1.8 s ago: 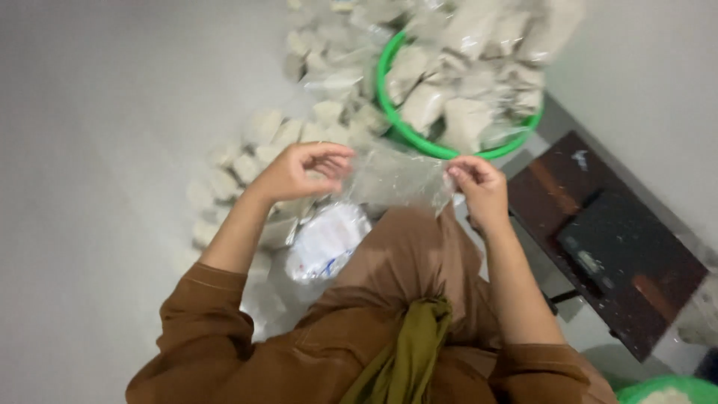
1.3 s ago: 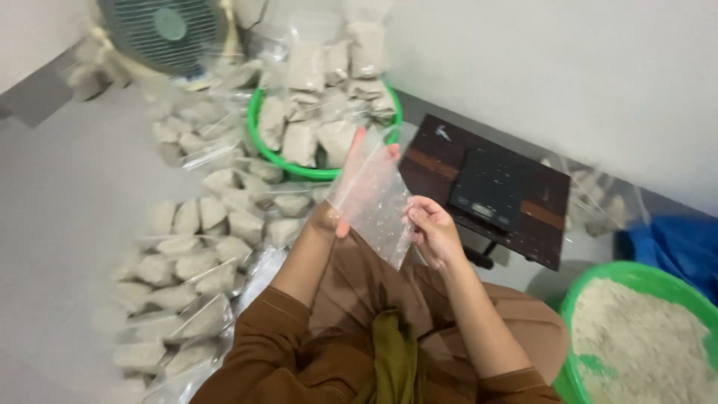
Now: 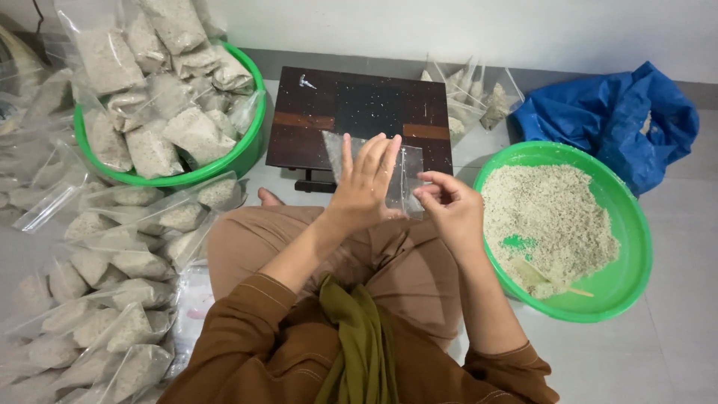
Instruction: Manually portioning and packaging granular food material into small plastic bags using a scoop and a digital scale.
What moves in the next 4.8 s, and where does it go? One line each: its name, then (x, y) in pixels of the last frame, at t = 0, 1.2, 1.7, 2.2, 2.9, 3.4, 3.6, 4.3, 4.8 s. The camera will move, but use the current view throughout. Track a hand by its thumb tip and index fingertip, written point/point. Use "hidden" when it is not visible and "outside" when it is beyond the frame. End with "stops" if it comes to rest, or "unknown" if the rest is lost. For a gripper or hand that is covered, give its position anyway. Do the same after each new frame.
small clear plastic zip bag: (387, 174) (498, 188) (534, 196) (532, 186) (542, 203) (542, 204) (537, 203) (537, 201) (539, 197)
cream plastic scoop: (538, 277) (532, 262) (553, 260) (524, 254) (586, 211) (567, 206) (557, 204) (535, 266) (534, 258)
left hand: (416, 219)/(398, 139) (514, 208)/(506, 160) (548, 218)/(534, 169) (548, 216)/(528, 159) (536, 233)/(540, 179) (536, 227)/(537, 178) (535, 225)/(536, 177) (535, 228)/(538, 177) (540, 221)/(536, 171)
right hand: (418, 195)/(421, 176) (556, 265)/(559, 266) (574, 250)/(571, 258) (546, 257)/(540, 265) (614, 230)/(606, 247) (593, 238)/(600, 240) (582, 239)/(586, 234) (558, 273)/(558, 277) (573, 275)/(562, 274)

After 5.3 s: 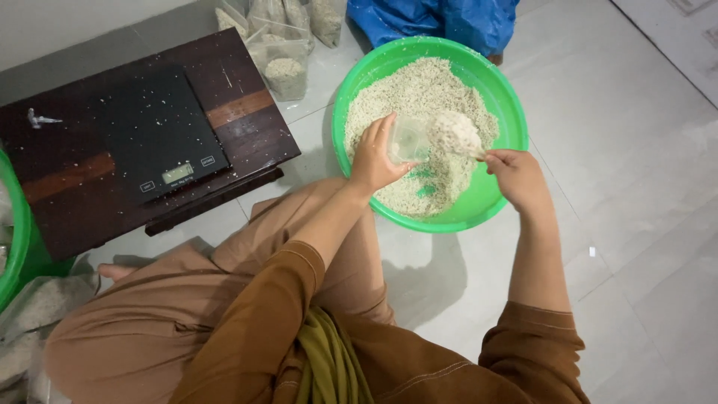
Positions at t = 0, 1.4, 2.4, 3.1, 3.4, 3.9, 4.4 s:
cream plastic scoop: (458, 135) (419, 199) (458, 127) (437, 131) (438, 125) (431, 202) (421, 196)
right hand: (489, 160)/(484, 157) (424, 192)/(422, 186) (489, 155)/(488, 151) (467, 158)/(468, 154) (472, 159)/(471, 152) (456, 195)/(454, 198) (416, 160)/(418, 156)

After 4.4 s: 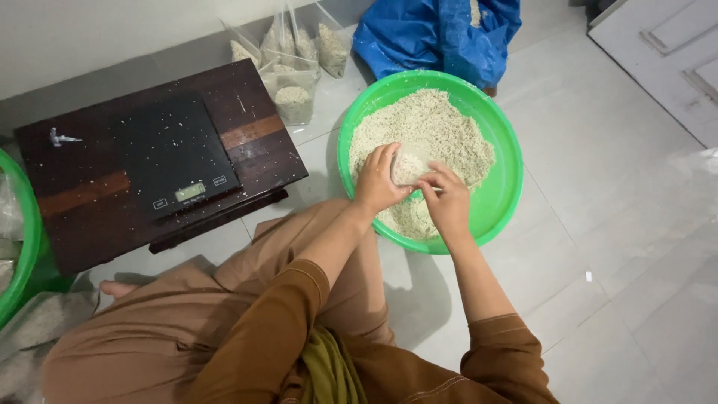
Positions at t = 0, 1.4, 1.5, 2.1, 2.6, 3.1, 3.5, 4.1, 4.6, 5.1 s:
cream plastic scoop: (422, 217) (422, 217) (422, 217) (444, 215) (438, 189) (416, 223) (459, 179) (443, 157) (458, 152) (429, 225)
right hand: (419, 183)/(421, 179) (430, 175)/(430, 174) (424, 178)/(425, 178) (468, 197)/(466, 196) (461, 187)/(461, 191) (437, 219)/(434, 221) (487, 195)/(485, 199) (466, 177)/(469, 184) (476, 184)/(483, 176) (453, 224)/(454, 222)

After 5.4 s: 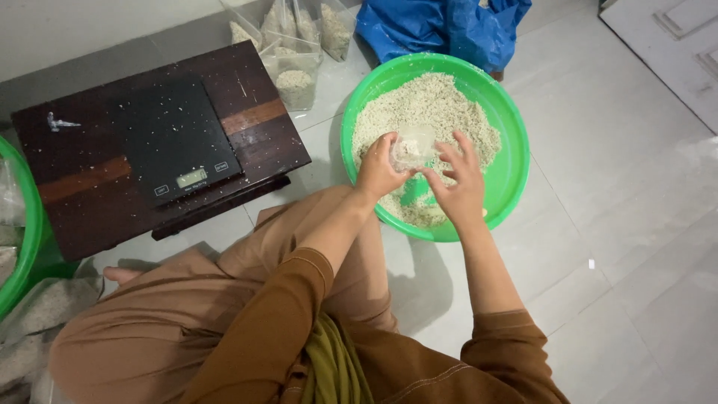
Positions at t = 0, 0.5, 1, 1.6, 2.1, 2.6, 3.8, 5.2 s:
small clear plastic zip bag: (412, 148) (419, 155) (425, 148) (411, 145) (320, 112) (158, 98) (173, 90) (173, 90)
left hand: (418, 174)/(396, 136) (424, 197)/(402, 136) (418, 189)/(401, 142) (413, 172)/(396, 135) (302, 87)/(300, 77) (118, 98)/(114, 82) (101, 251)/(88, 234) (106, 240)/(95, 219)
right hand: (422, 167)/(438, 143) (436, 147)/(439, 150) (449, 148)/(449, 149) (427, 151)/(426, 149) (356, 88)/(358, 87) (195, 78)/(173, 47) (289, 181)/(295, 150) (279, 181)/(270, 161)

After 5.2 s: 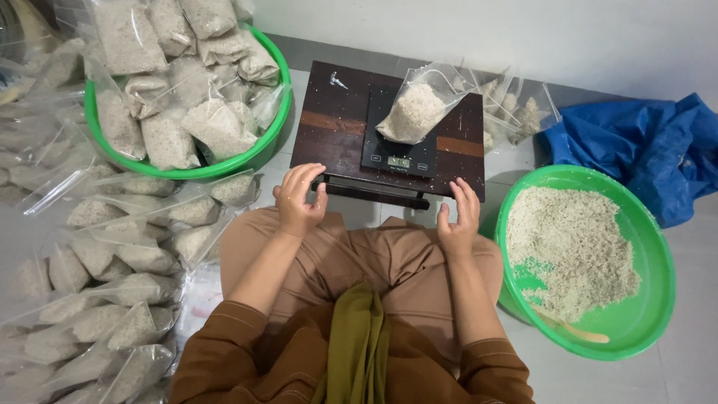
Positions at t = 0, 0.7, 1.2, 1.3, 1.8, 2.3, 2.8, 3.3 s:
small clear plastic zip bag: (417, 109) (417, 109) (417, 109) (417, 109) (417, 109) (424, 106) (516, 151) (558, 222)
cream plastic scoop: (570, 329) (570, 329) (570, 329) (570, 329) (570, 329) (570, 329) (570, 329) (535, 296)
left hand: (323, 184)/(327, 167) (324, 184)/(328, 166) (324, 184)/(327, 166) (324, 183)/(328, 167) (362, 170)/(364, 148) (452, 139)/(400, 92) (509, 174)/(517, 126) (527, 228)/(575, 204)
right hand: (445, 203)/(451, 184) (445, 202)/(449, 184) (445, 200)/(448, 184) (446, 201)/(448, 184) (458, 135)/(473, 106) (447, 122)/(446, 115) (572, 214)/(579, 201) (558, 306)/(560, 308)

